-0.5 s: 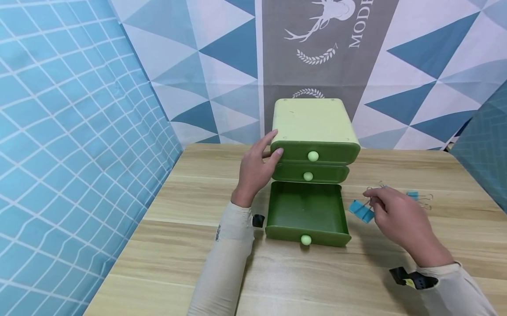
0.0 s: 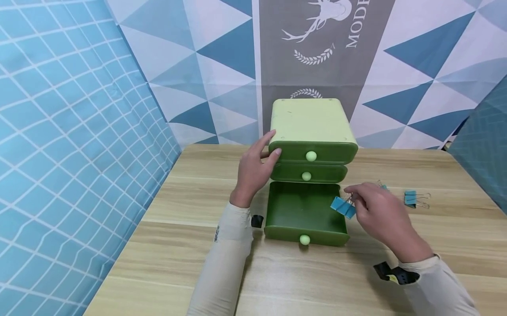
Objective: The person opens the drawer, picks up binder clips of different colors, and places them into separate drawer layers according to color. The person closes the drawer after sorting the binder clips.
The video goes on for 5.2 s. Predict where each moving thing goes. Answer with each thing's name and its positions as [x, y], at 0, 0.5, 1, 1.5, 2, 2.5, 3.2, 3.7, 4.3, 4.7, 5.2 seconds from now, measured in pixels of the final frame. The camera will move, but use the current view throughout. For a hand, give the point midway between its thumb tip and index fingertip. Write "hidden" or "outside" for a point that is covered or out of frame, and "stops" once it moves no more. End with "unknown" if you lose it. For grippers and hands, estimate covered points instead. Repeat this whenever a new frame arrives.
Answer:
large blue binder clip: [343, 207] [325, 215] [322, 221] stops
right hand: [348, 196] [326, 203] [321, 210] [327, 209] [346, 204] [360, 201] [376, 187] [376, 189] [377, 191] stops

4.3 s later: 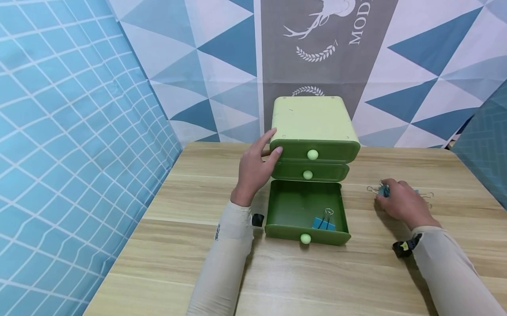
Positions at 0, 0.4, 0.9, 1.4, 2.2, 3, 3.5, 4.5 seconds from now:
teal binder clip: [383, 190] [384, 191] [385, 192] [381, 192] [368, 192] [357, 197] [347, 199] [312, 206]
right hand: [379, 190] [380, 192] [380, 193] [374, 195] [361, 196] [355, 198] [345, 201] [308, 211]

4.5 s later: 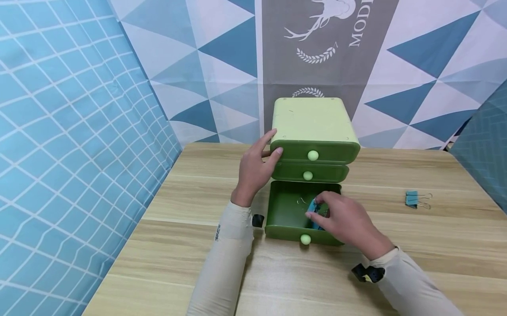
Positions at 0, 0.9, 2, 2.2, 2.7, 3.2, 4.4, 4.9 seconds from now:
teal binder clip: [312, 206] [304, 221] stops
right hand: [309, 212] [304, 215] [340, 206] [351, 204] [371, 205] [384, 205] [420, 196] [426, 195]

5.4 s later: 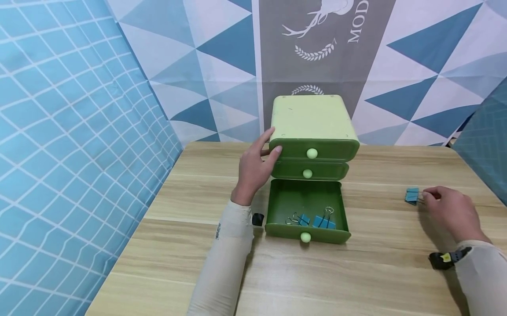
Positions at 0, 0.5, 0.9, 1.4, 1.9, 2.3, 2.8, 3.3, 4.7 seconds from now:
teal binder clip: [412, 196] [414, 197] [410, 195] [400, 190] [390, 191] [376, 194] [361, 197] [335, 200] [289, 212]
right hand: [427, 196] [425, 195] [420, 192] [409, 187] [399, 188] [383, 189] [365, 192] [339, 195] [296, 211]

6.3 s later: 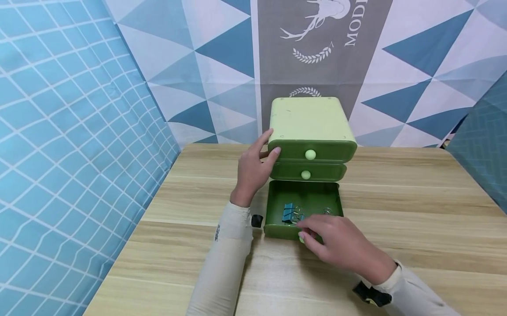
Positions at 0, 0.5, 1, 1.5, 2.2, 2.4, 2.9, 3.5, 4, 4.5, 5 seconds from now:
green drawer with round knob: [305, 214] [305, 214] [305, 214] [307, 208] [306, 195] [306, 194] [308, 193] [308, 192] stops
right hand: [295, 235] [292, 244] [289, 249] [292, 243] [294, 226] [294, 222] [297, 221] [297, 221] [298, 219] [298, 215] [301, 212]

